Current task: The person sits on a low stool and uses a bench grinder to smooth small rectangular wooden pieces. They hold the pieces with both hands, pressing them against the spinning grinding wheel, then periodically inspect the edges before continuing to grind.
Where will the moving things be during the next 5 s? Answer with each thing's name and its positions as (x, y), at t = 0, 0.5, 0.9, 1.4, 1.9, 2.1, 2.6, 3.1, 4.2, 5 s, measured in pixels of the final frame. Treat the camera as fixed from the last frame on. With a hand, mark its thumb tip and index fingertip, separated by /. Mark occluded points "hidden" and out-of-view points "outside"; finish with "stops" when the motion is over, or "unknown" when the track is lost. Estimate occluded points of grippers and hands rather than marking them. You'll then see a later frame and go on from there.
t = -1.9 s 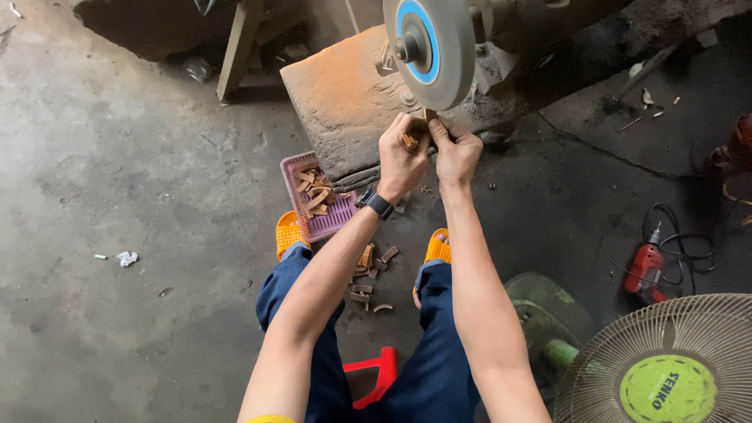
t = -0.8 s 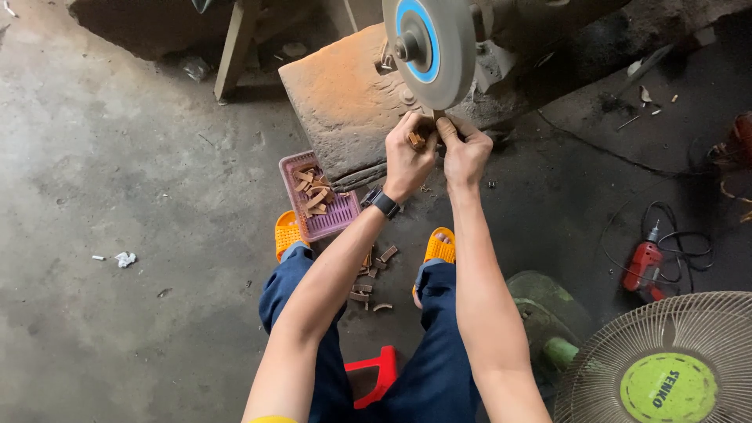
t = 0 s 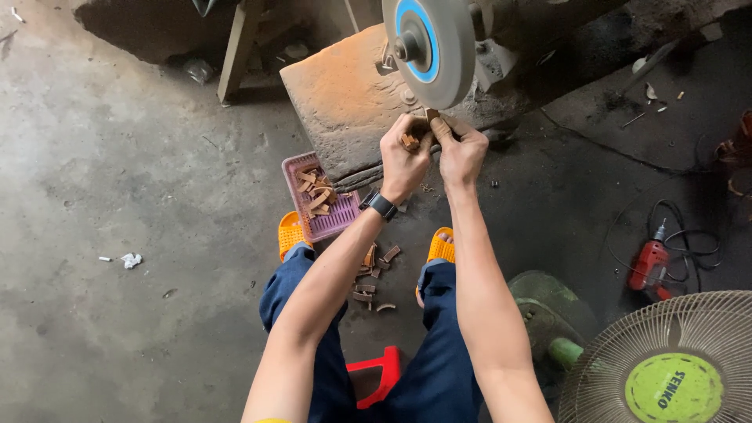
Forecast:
small curved wooden piece: (431, 114) (438, 113) (426, 115) (437, 132) (420, 114) (427, 107) (418, 110) (421, 123) (417, 118) (417, 124)
handful of wooden pieces: (409, 141) (416, 138) (403, 142) (389, 148) (385, 133) (392, 125) (387, 130) (390, 139) (388, 132) (384, 148)
left hand: (432, 134)/(432, 126) (438, 133)/(437, 123) (425, 135)/(423, 127) (417, 141)/(408, 134) (408, 120)/(408, 116) (420, 112)/(420, 113) (411, 115)/(410, 116) (413, 134)/(405, 129) (410, 125)/(405, 122) (414, 143)/(402, 137)
right hand: (427, 114)/(431, 113) (434, 111)/(439, 113) (423, 116)/(426, 119) (437, 133)/(437, 136) (425, 110)/(431, 115) (436, 103)/(443, 108) (422, 112)/(428, 108) (427, 119)/(423, 127) (419, 128)/(410, 114) (412, 133)/(415, 123)

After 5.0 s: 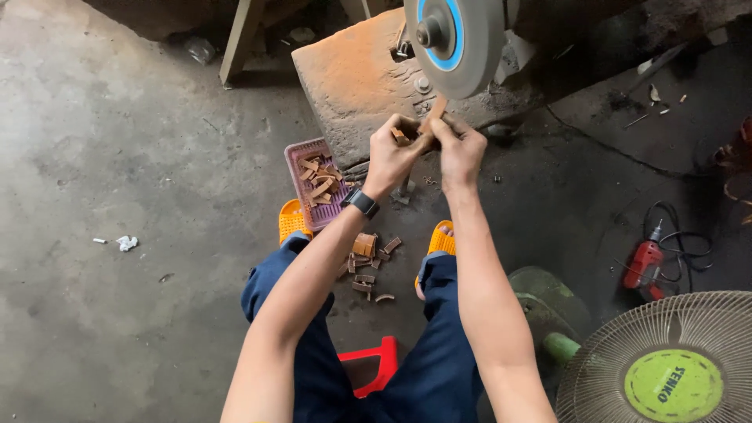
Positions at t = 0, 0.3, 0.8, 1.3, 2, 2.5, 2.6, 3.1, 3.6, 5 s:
small curved wooden piece: (435, 113) (432, 127) (463, 102) (427, 97) (451, 105) (446, 104) (444, 104) (442, 108) (435, 109) hidden
handful of wooden pieces: (399, 136) (401, 135) (424, 117) (390, 115) (416, 116) (413, 117) (412, 117) (409, 122) (402, 129) (419, 145)
left hand: (431, 132)/(418, 125) (433, 133)/(428, 123) (456, 108)/(454, 109) (419, 104)/(419, 104) (449, 103)/(440, 107) (445, 109)/(436, 109) (446, 110)/(436, 109) (440, 117)/(431, 114) (431, 121)/(421, 119) (458, 151)/(446, 125)
right hand: (430, 121)/(433, 111) (438, 136)/(430, 126) (474, 105)/(474, 105) (436, 96)/(437, 102) (465, 106)/(457, 89) (453, 110)/(446, 95) (449, 108)/(444, 94) (449, 118)/(447, 101) (435, 122)/(438, 101) (461, 138)/(476, 146)

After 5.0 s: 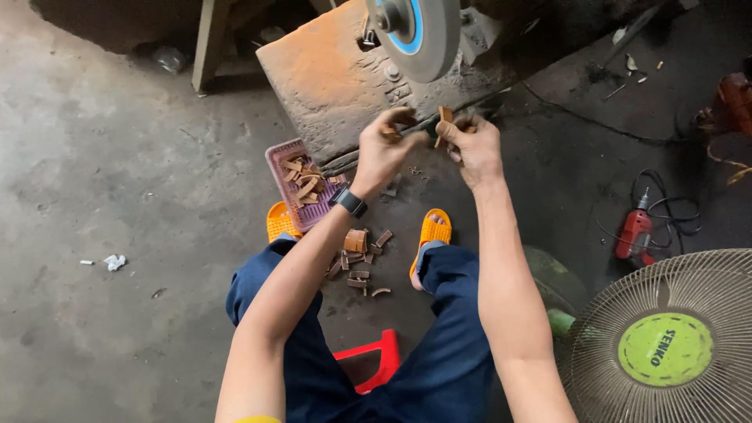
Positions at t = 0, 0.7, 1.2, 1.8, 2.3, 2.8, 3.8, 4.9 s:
small curved wooden piece: (443, 122) (421, 89) (414, 87) (415, 87) (418, 87) (421, 87) (416, 87) (401, 107)
handful of wooden pieces: (390, 133) (397, 114) (393, 113) (394, 113) (398, 112) (400, 109) (396, 109) (387, 127)
left hand: (430, 135)/(415, 110) (420, 105)/(416, 104) (412, 107)/(410, 103) (414, 105)/(410, 102) (417, 107)/(416, 101) (418, 105)/(417, 100) (414, 104)/(413, 99) (400, 122)/(394, 118)
right hand: (433, 122)/(448, 128) (417, 89)/(423, 92) (409, 85)/(416, 91) (407, 85)/(415, 89) (415, 85)/(422, 89) (417, 83)/(424, 88) (416, 82)/(423, 89) (392, 104)/(398, 106)

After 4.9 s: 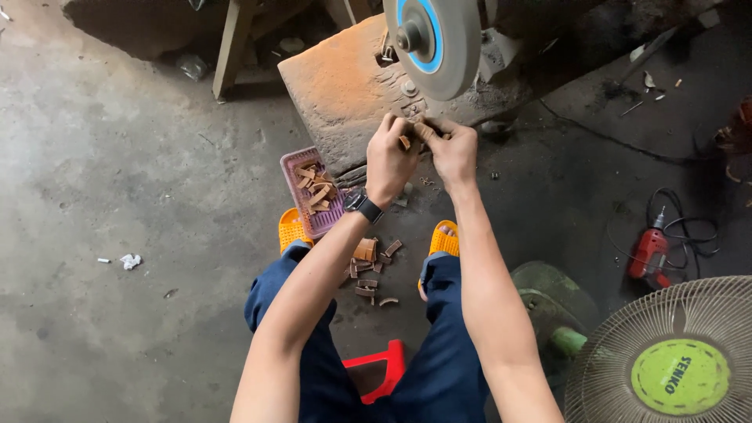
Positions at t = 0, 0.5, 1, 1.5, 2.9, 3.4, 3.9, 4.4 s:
small curved wooden piece: (418, 123) (428, 110) (438, 102) (409, 100) (421, 107) (423, 107) (418, 124) (438, 109)
handful of wooden pieces: (404, 142) (389, 129) (401, 116) (379, 119) (393, 121) (397, 118) (385, 136) (399, 123)
left hand: (417, 138)/(412, 134) (416, 120)/(415, 118) (431, 100)/(430, 104) (401, 102)/(401, 105) (419, 114)/(409, 115) (427, 111)/(417, 111) (418, 130)/(410, 117) (424, 111)/(421, 116)
right hand: (409, 120)/(415, 122) (434, 112)/(438, 122) (450, 100)/(450, 106) (418, 99)/(419, 108) (430, 110)/(425, 108) (426, 106)/(426, 97) (423, 129)/(419, 130) (438, 115)/(447, 110)

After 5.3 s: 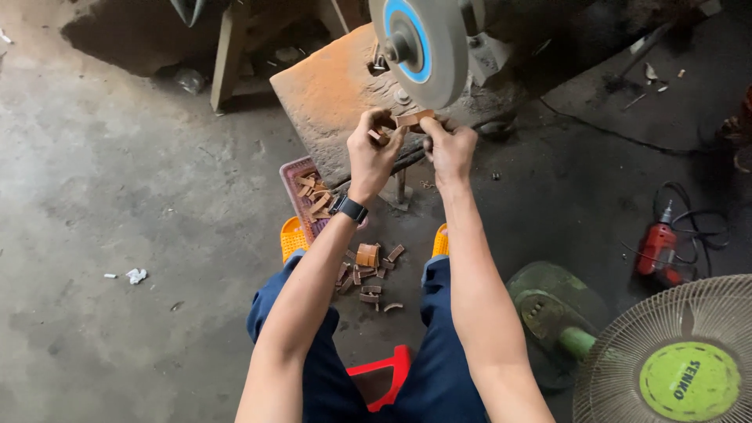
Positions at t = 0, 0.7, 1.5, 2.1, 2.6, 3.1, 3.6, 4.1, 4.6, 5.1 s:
small curved wooden piece: (414, 118) (415, 118) (420, 117) (419, 117) (411, 141) hidden hidden hidden hidden hidden
small curved wooden piece: hidden hidden hidden hidden hidden hidden (446, 149) (433, 132) (432, 118) (420, 116)
handful of wooden pieces: (378, 135) (383, 137) (394, 132) (390, 135) (380, 169) (406, 175) hidden hidden hidden hidden
left hand: (401, 125)/(387, 111) (409, 126)/(400, 129) (421, 121)/(411, 120) (420, 124)/(411, 124) (402, 160)/(392, 157) (440, 197)/(425, 184) (427, 148)/(433, 171) (435, 146)/(427, 142) (434, 133)/(429, 134) (425, 132)/(419, 131)
right hand: (421, 123)/(424, 126) (429, 124)/(421, 117) (433, 119)/(432, 108) (431, 120)/(428, 106) (422, 142)/(420, 140) (395, 179)/(403, 170) (459, 137)/(455, 138) (445, 133)/(445, 141) (429, 114)/(430, 116) (414, 110)/(420, 124)

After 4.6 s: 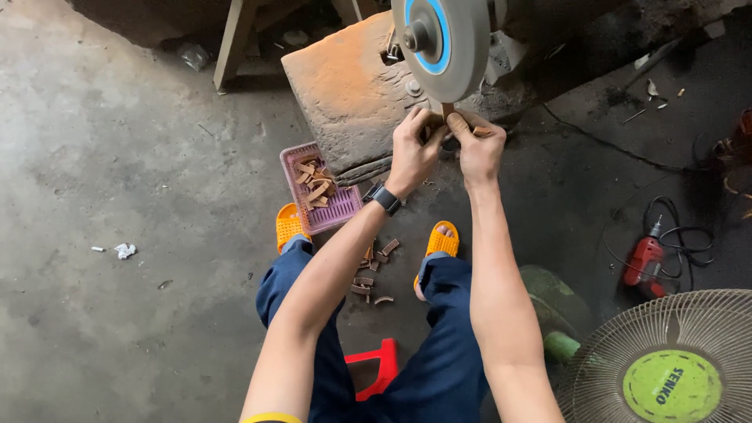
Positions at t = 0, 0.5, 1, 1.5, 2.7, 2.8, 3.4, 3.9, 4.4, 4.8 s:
small curved wooden piece: (448, 110) (436, 107) (436, 106) (439, 106) (433, 105) (433, 105) (438, 105) (444, 107) (436, 105) (425, 113)
left hand: (448, 126)/(443, 126) (438, 123)/(434, 123) (437, 120)/(435, 121) (440, 121)/(439, 121) (434, 123)/(434, 119) (433, 123)/(434, 119) (440, 120)/(439, 117) (443, 121)/(441, 118) (439, 119)/(438, 118) (422, 132)/(416, 126)
right hand: (444, 106)/(446, 108) (431, 100)/(436, 114) (427, 101)/(431, 108) (436, 100)/(439, 103) (426, 100)/(430, 106) (427, 100)/(432, 105) (433, 100)/(437, 104) (439, 98)/(441, 103) (434, 96)/(437, 102) (423, 117)/(428, 122)

